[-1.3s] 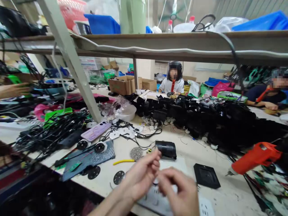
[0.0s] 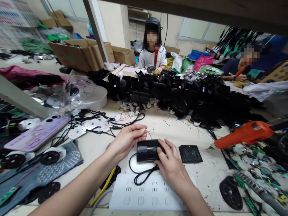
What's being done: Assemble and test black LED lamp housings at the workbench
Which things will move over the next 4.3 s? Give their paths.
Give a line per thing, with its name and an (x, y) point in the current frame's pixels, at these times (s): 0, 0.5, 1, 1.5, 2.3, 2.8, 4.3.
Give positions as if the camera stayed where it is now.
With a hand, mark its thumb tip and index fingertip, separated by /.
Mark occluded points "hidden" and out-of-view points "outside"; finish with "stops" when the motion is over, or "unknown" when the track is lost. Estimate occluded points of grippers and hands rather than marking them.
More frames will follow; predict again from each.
black lamp housing with power cord: (150, 151) (150, 156) (150, 156) (150, 156) (150, 156) (154, 155) (151, 154)
orange electric screwdriver: (242, 134) (242, 134) (220, 119) (214, 154) (218, 153) (199, 131) hidden
left hand: (144, 132)/(146, 128) (148, 144)/(150, 139) (147, 140)/(148, 143) (145, 138)/(145, 143) (142, 134)/(145, 136) (155, 157)/(154, 149) (153, 165)/(149, 148)
right hand: (161, 158)/(155, 150) (205, 157)/(216, 153) (194, 119)/(203, 112) (170, 143)/(173, 130) (176, 137)/(179, 125) (178, 125)/(184, 123) unknown

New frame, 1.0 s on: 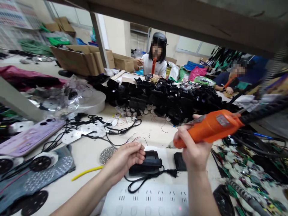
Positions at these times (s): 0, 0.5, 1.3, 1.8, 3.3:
orange electric screwdriver: (208, 128) (198, 158) (202, 158) (191, 139) hidden
left hand: (143, 146)/(144, 149) (141, 144)/(141, 150) (138, 140)/(141, 142) (150, 164)/(149, 156) (148, 172)/(145, 154)
right hand: (186, 128)/(194, 121) (164, 149)/(166, 137) (169, 143)/(172, 133) (172, 132)/(178, 130) unknown

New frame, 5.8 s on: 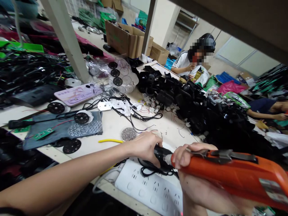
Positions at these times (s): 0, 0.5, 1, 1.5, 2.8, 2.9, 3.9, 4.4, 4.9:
black lamp housing with power cord: (159, 156) (162, 153) (162, 153) hidden (161, 153) (161, 153) (161, 154) (166, 147) (166, 147)
orange electric screwdriver: hidden (237, 174) (221, 148) (227, 150) (258, 176) (252, 173) (244, 158) (240, 158) (287, 189)

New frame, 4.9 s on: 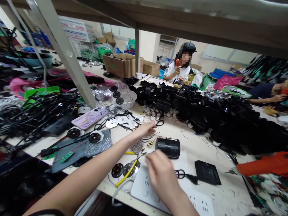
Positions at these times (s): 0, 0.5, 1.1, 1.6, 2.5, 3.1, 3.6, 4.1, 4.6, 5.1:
black lamp housing with power cord: (168, 148) (168, 148) (168, 148) (168, 148) (174, 147) (176, 147) (170, 171) (172, 141) (174, 140) (168, 168)
yellow-handled cutting pliers: (135, 161) (135, 161) (136, 157) (175, 146) (193, 164) (199, 164) (198, 168) (194, 158) (193, 160) (195, 166)
left hand: (156, 120)/(158, 129) (137, 139)/(140, 142) (126, 150)/(125, 150) unknown
right hand: (154, 159)/(148, 159) (131, 171)/(129, 167) (138, 161)/(136, 162) (157, 150)/(162, 135) (183, 168)/(187, 155) (190, 170)/(190, 157) (198, 170)/(187, 157) (183, 164)/(185, 153) (183, 165)/(183, 158) (197, 170)/(185, 155)

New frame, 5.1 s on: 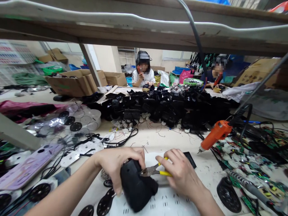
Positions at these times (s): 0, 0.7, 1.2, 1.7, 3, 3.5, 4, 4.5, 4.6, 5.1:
black lamp housing with power cord: (137, 184) (143, 150) (134, 192) (148, 163) (142, 189) (143, 159) (144, 166) (145, 169) (146, 156) (149, 165)
yellow-handled cutting pliers: (158, 170) (158, 165) (160, 186) (167, 166) (168, 172) (159, 165) (163, 167) (164, 161) (168, 151) (166, 146)
left hand: (125, 203)/(143, 174) (140, 162)/(146, 147) outside/(144, 187) (145, 179)/(152, 155) (134, 213)/(149, 177) (144, 169)/(147, 148) (143, 182)/(152, 157) (139, 188)/(148, 158) (144, 175)/(148, 149) (147, 176)/(145, 156)
right hand: (171, 168)/(157, 158) (160, 171)/(157, 161) (172, 182)/(159, 175) (170, 169)/(166, 158) (172, 169)/(165, 158) (157, 170)/(159, 162) (171, 169)/(164, 163) (174, 157)/(164, 151) (176, 155)/(167, 148) (172, 151)/(168, 146)

